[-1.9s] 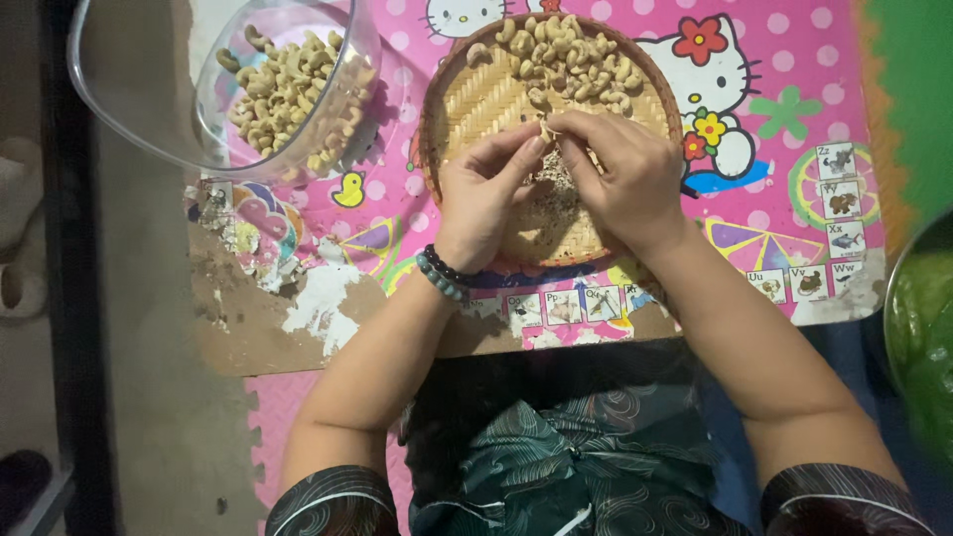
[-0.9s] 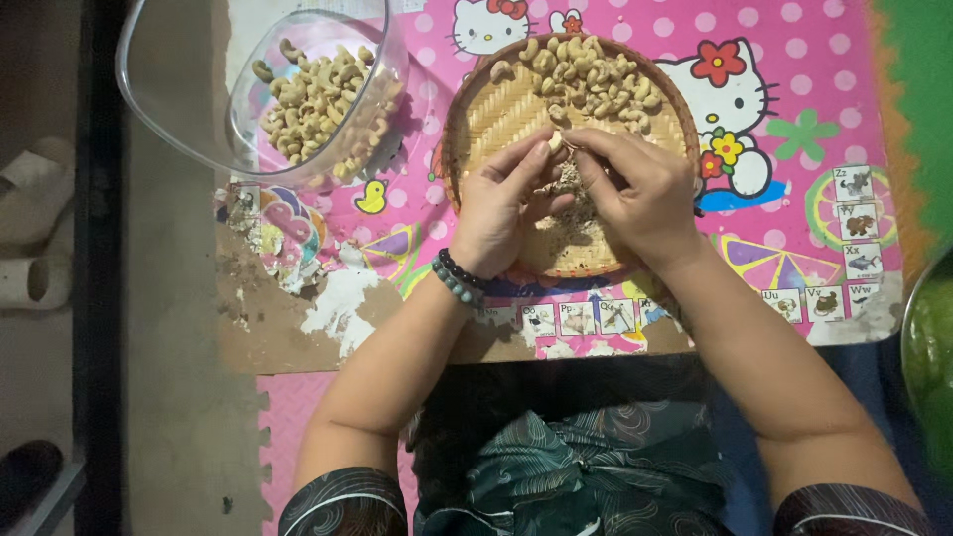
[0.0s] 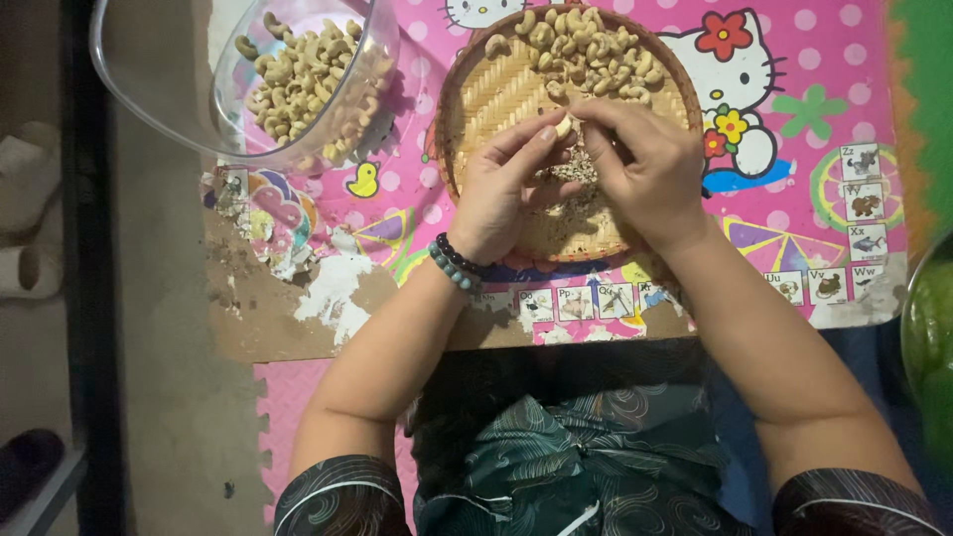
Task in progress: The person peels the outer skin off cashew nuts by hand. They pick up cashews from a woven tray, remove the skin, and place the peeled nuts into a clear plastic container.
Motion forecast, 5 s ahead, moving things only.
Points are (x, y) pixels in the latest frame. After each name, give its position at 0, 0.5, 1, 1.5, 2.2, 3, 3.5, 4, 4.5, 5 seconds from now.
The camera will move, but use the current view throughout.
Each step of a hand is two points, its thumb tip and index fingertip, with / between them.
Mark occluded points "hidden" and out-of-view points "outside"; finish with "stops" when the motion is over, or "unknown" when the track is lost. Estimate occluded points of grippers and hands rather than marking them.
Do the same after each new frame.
cashew nut: (557, 91) (557, 91) (557, 91) (557, 100) (556, 114) (555, 128) (557, 126) (555, 123) stops
left hand: (553, 129)/(562, 113) (534, 125)/(538, 94) (347, 2)/outside (538, 87)/(548, 80) (554, 137)/(548, 91) (560, 143)/(558, 105) (561, 143)/(555, 109) (562, 142)/(551, 113) (558, 141)/(550, 98) (560, 141)/(554, 101)
right hand: (590, 121)/(571, 107) (595, 119)/(583, 100) (610, 109)/(601, 98) (611, 96)/(602, 82) (583, 126)/(572, 97) (573, 143)/(566, 119) (572, 141)/(563, 121) (574, 137)/(560, 116) (579, 132)/(566, 108) (575, 131)/(565, 116)

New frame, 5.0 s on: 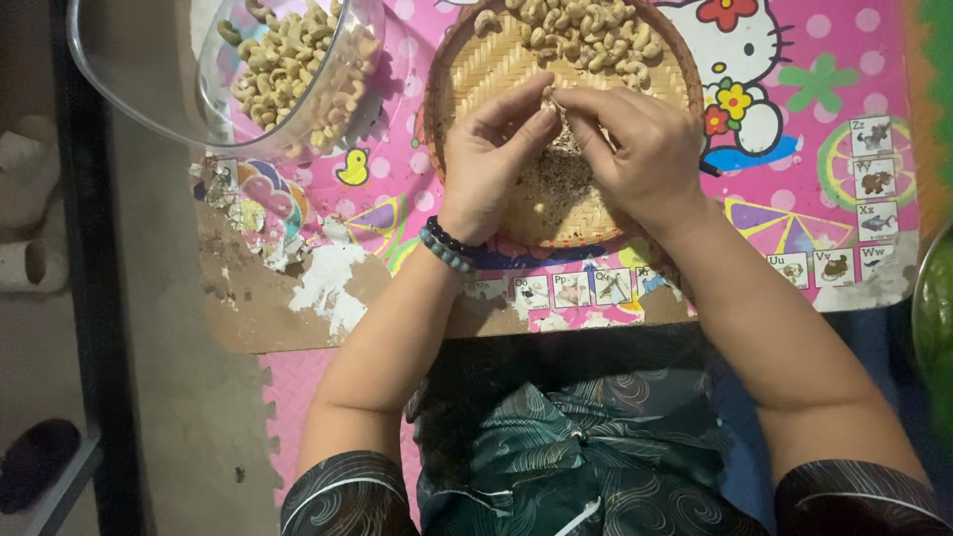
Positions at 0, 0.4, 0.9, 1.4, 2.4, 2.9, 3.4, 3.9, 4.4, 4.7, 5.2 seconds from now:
small peeling knife with dark handle: (603, 131) (602, 126) (604, 130) (599, 118) (601, 121) (611, 113) (601, 128) (603, 120) (599, 128) (609, 113) (599, 118)
right hand: (568, 111)/(558, 95) (572, 112)/(562, 90) (571, 108)/(561, 95) (571, 110)/(557, 88) (572, 109)/(562, 90) (583, 96)/(570, 85) (566, 113)/(554, 91) (578, 103)/(561, 85) (567, 112)/(556, 91) (580, 98)/(568, 85) (569, 113)/(561, 86)

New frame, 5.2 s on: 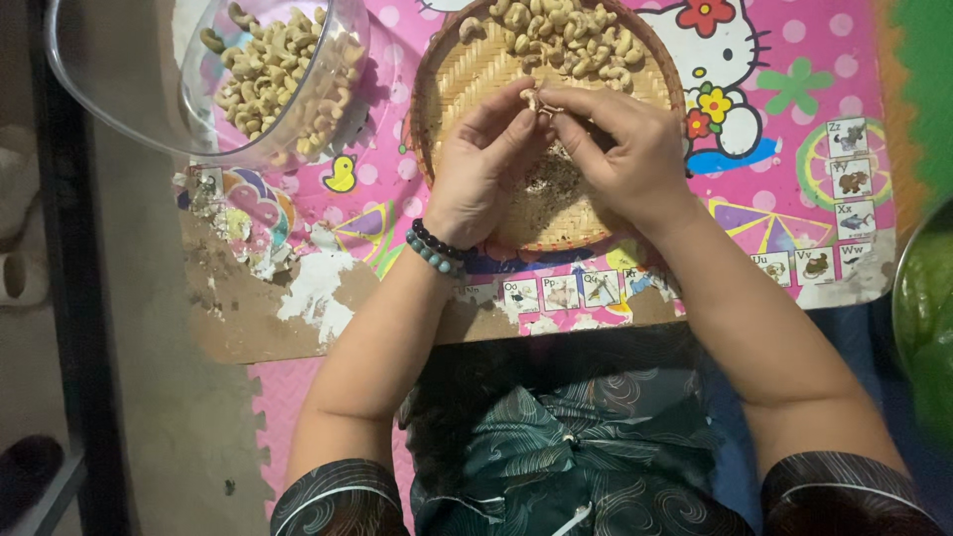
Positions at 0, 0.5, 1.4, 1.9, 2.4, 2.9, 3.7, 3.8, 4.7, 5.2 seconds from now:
cashew nut: (530, 100) (528, 101) (533, 102) (543, 108) (538, 106) (534, 101) (540, 107) (539, 106) (544, 120) (537, 116)
left hand: (531, 124)/(529, 83) (531, 123)/(526, 88) (537, 123)/(534, 87) (542, 130)/(543, 99) (538, 126)/(537, 90) (533, 120)/(534, 87) (536, 126)/(540, 90) (534, 122)/(536, 88) (535, 127)/(542, 106) (526, 122)/(538, 97)
right hand: (554, 119)/(545, 93) (550, 116)/(541, 97) (556, 113)/(544, 97) (560, 112)/(553, 101) (557, 113)/(546, 96) (557, 115)/(545, 96) (570, 103)/(561, 93) (571, 107)/(556, 90) (559, 110)/(551, 103) (556, 114)/(544, 100)

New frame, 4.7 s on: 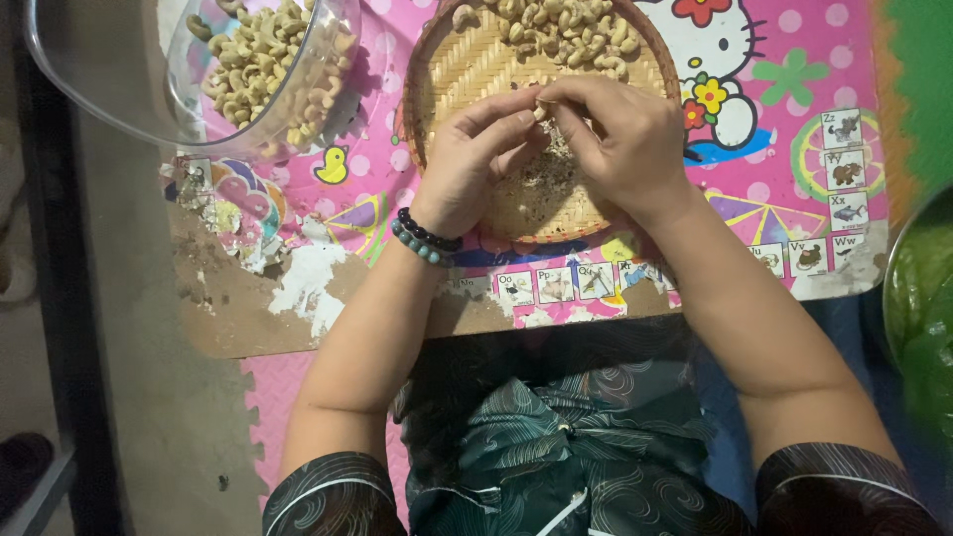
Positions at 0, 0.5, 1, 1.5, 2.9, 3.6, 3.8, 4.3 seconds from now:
cashew nut: (539, 112) (531, 107) (521, 89) (533, 96) (530, 91) (538, 99) (532, 94) (531, 94)
left hand: (530, 119)/(536, 97) (520, 113)/(533, 88) (520, 107)/(515, 77) (532, 114)/(528, 85) (526, 112)/(524, 74) stops

